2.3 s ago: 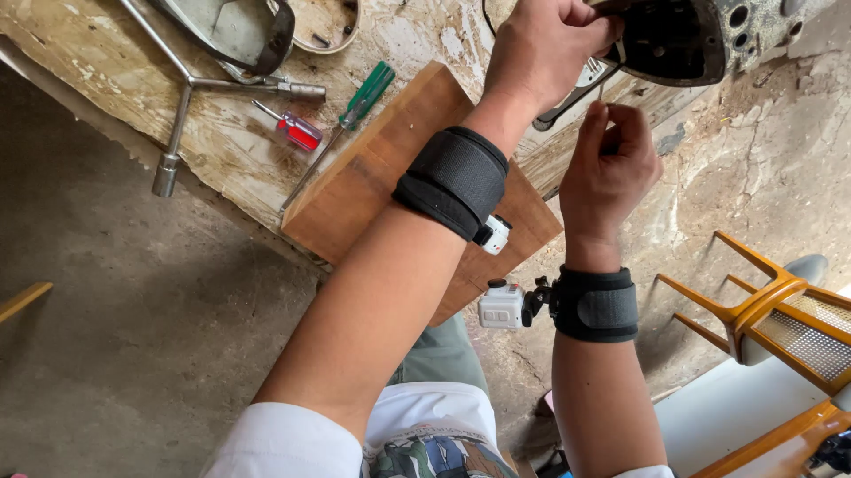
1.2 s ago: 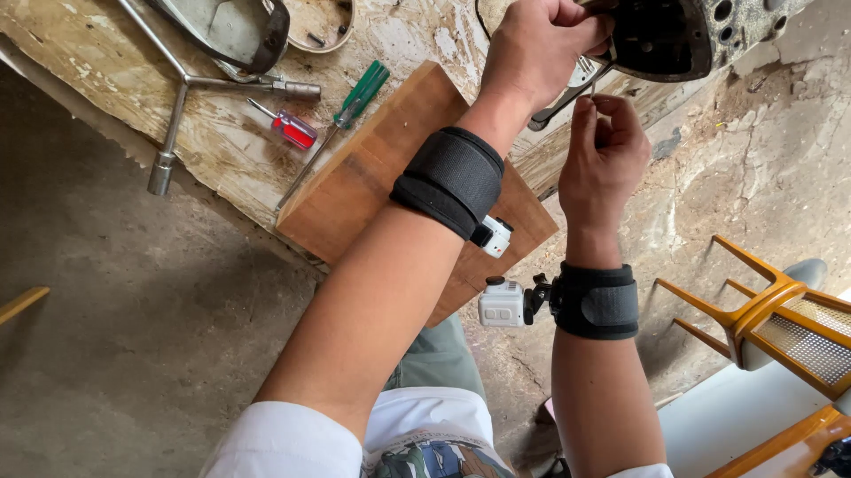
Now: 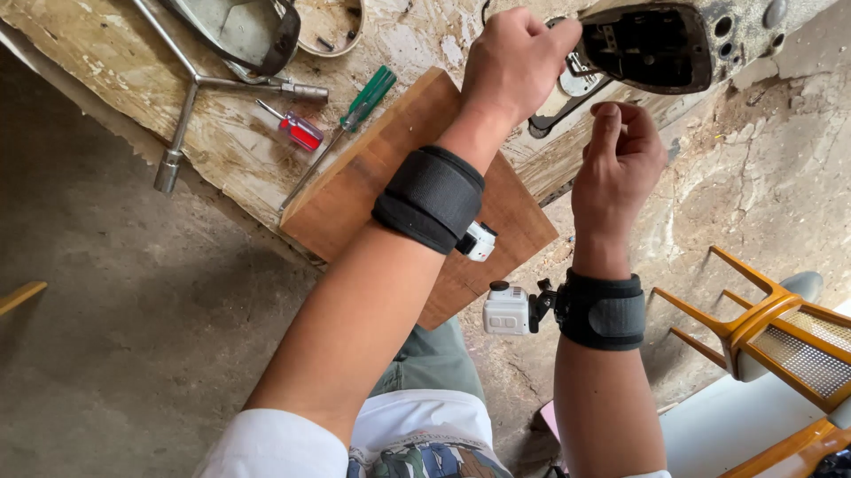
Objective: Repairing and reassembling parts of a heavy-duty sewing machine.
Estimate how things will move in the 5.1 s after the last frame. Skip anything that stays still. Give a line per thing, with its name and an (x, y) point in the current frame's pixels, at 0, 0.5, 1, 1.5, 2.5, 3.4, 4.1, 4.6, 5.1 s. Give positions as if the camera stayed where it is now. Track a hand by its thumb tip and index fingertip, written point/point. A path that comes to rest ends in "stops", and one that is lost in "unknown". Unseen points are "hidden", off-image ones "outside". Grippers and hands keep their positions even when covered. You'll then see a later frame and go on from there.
small dark metal linkage part: (574, 58) (575, 59) (587, 48) (599, 47) (600, 47) (614, 54) (621, 39) (613, 38) (595, 68)
left hand: (568, 31)/(547, 63) (571, 27)/(542, 58) (591, 20)/(568, 53) (602, 29)/(587, 32) (600, 29)/(597, 48) (614, 32)/(586, 51) (627, 45)/(599, 50) (620, 43)/(609, 42) (621, 64)/(615, 55)
right hand: (609, 102)/(591, 113) (605, 104)/(586, 114) (600, 101)/(577, 109) (621, 75)/(593, 64) (637, 73)/(592, 75) (639, 71)/(595, 75) (647, 72)/(612, 103) (639, 71)/(599, 82) (634, 83)/(607, 110)

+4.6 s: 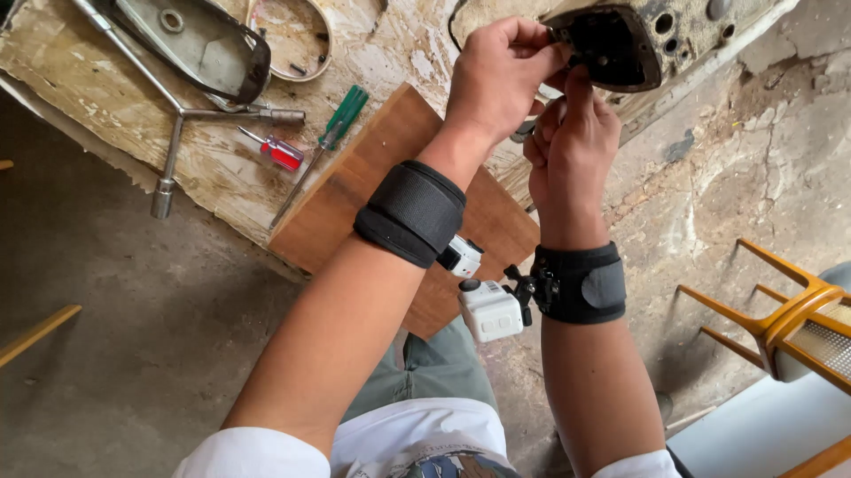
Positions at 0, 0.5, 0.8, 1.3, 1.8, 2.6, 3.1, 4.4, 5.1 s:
small dark metal linkage part: (558, 42) (536, 73) hidden hidden hidden (555, 65) (540, 54) (602, 31) (593, 49)
left hand: (565, 46)/(557, 46) (559, 67)/(553, 59) (570, 83)/(567, 81) (587, 56)/(576, 43) (554, 82)/(575, 88) (557, 76)/(545, 73) (538, 36)/(537, 27) (617, 42)/(594, 31) (568, 55)/(564, 53)
right hand: (586, 71)/(551, 85) (581, 82)/(559, 111) (572, 100)/(552, 120) (581, 88)/(562, 100) (599, 103)/(564, 109) (579, 76)/(556, 99) (562, 70)/(552, 57) (595, 68)/(575, 95) (586, 99)/(568, 89)

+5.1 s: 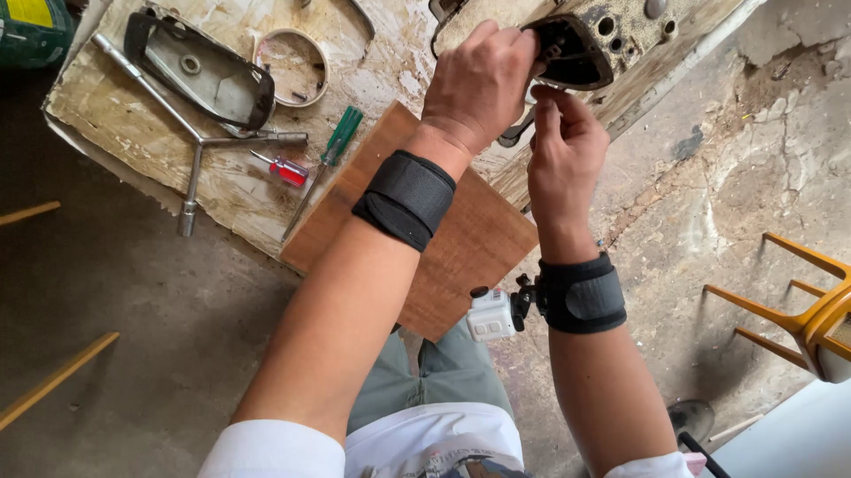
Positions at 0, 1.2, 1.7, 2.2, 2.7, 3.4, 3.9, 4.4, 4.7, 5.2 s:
small dark metal linkage part: (545, 56) (519, 64) (511, 67) (503, 57) (492, 55) (518, 70) (537, 81) (562, 84) (556, 76) (544, 81)
left hand: (524, 64)/(520, 62) (539, 71)/(535, 94) (538, 72)/(538, 92) (519, 59)/(519, 89) (505, 57)/(507, 80) (523, 87)/(534, 71) (524, 81)/(535, 71) (554, 63)/(535, 76) (556, 62)/(537, 73) (545, 77)/(541, 90)
right hand: (544, 100)/(529, 94) (539, 129)/(521, 127) (536, 134)/(520, 133) (543, 150)/(528, 144) (549, 157)/(534, 151) (550, 143)/(529, 144) (556, 89)/(533, 106) (592, 99)/(560, 107) (588, 81)/(563, 89) (554, 88)/(558, 108)

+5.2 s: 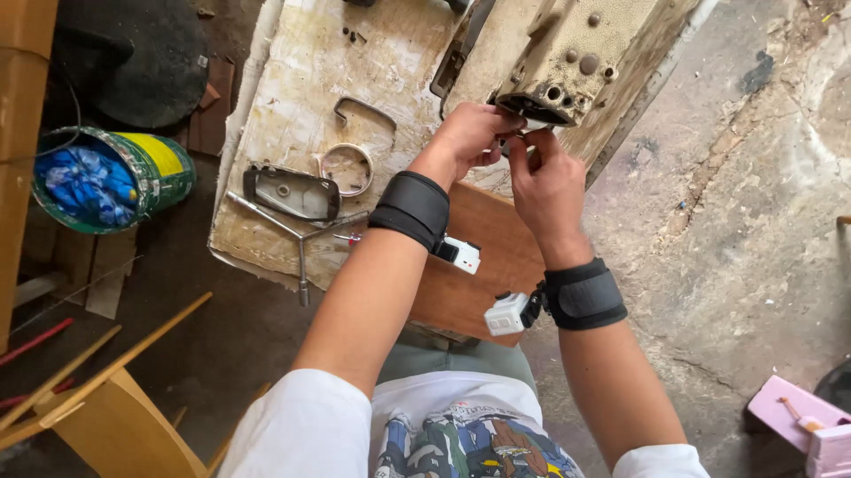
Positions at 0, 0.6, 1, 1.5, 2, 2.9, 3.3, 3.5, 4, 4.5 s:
small dark metal linkage part: (515, 131) (500, 132) (511, 134) (508, 152) (504, 132) (503, 118) (513, 126) (516, 124) (511, 121) (506, 121)
left hand: (518, 123)/(519, 131) (503, 129)/(498, 131) (507, 134)/(507, 134) (513, 155)/(505, 161) (508, 134)/(503, 142) (502, 107)/(489, 125) (500, 114)/(508, 132) (512, 108)/(515, 128) (505, 108)/(514, 117) (504, 121)/(500, 116)
right hand: (516, 142)/(525, 151) (489, 154)/(495, 159) (502, 158)/(500, 160) (505, 163)/(511, 168) (500, 157)/(507, 156) (493, 140)/(500, 136) (523, 132)/(515, 129) (522, 134)/(515, 129) (520, 125)/(522, 119) (526, 130)/(528, 127)

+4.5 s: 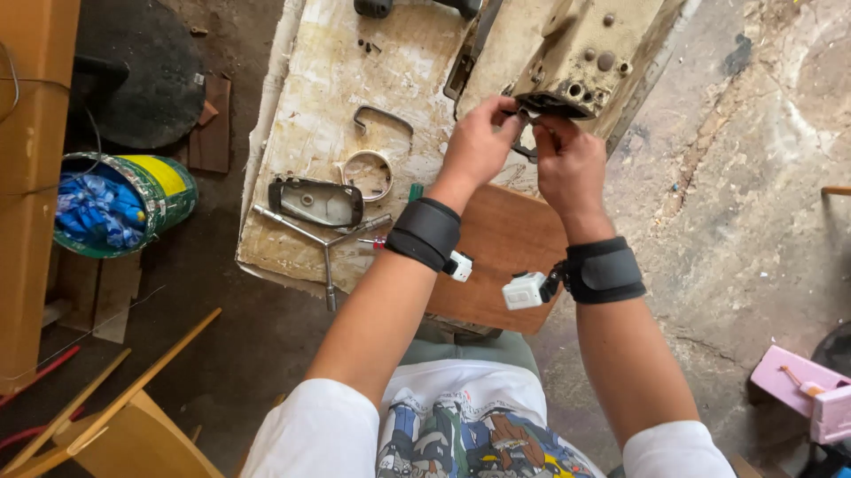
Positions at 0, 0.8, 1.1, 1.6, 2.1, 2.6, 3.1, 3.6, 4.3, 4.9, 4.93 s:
small dark metal linkage part: (524, 117) (530, 116) (525, 121) (521, 113) (530, 107) (531, 107) (530, 103) (535, 100) (538, 113) stops
left hand: (522, 117)/(517, 112) (525, 121)/(523, 117) (536, 127)/(536, 138) (522, 119)/(522, 120) (524, 100)/(526, 109) (526, 98)/(530, 109) (525, 97)/(529, 100) (531, 95)/(535, 103) (528, 97)/(527, 106) stops
right hand: (546, 125)/(548, 121) (541, 124)/(539, 126) (539, 151)/(546, 150) (551, 141)/(552, 147) (542, 137)/(547, 144) (541, 136)/(547, 143) (544, 134)/(550, 146) (531, 172)/(540, 176) (554, 188)/(551, 197) stops

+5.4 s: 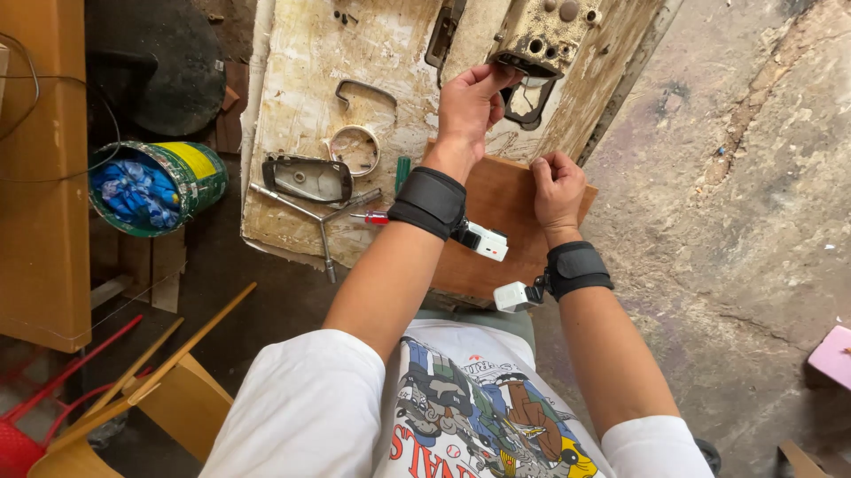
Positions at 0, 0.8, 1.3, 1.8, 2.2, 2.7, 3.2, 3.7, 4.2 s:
small dark metal linkage part: (513, 74) (514, 69) (505, 73) (506, 77) (499, 78) (500, 77) (509, 93) (507, 92) (508, 83)
left hand: (509, 65)/(506, 71) (512, 63)/(506, 71) (510, 69)/(507, 75) (501, 79)/(500, 76) (496, 80)/(498, 74) (494, 79)/(496, 75) (500, 111)/(502, 103) (510, 100)/(504, 98) (500, 96)/(498, 93)

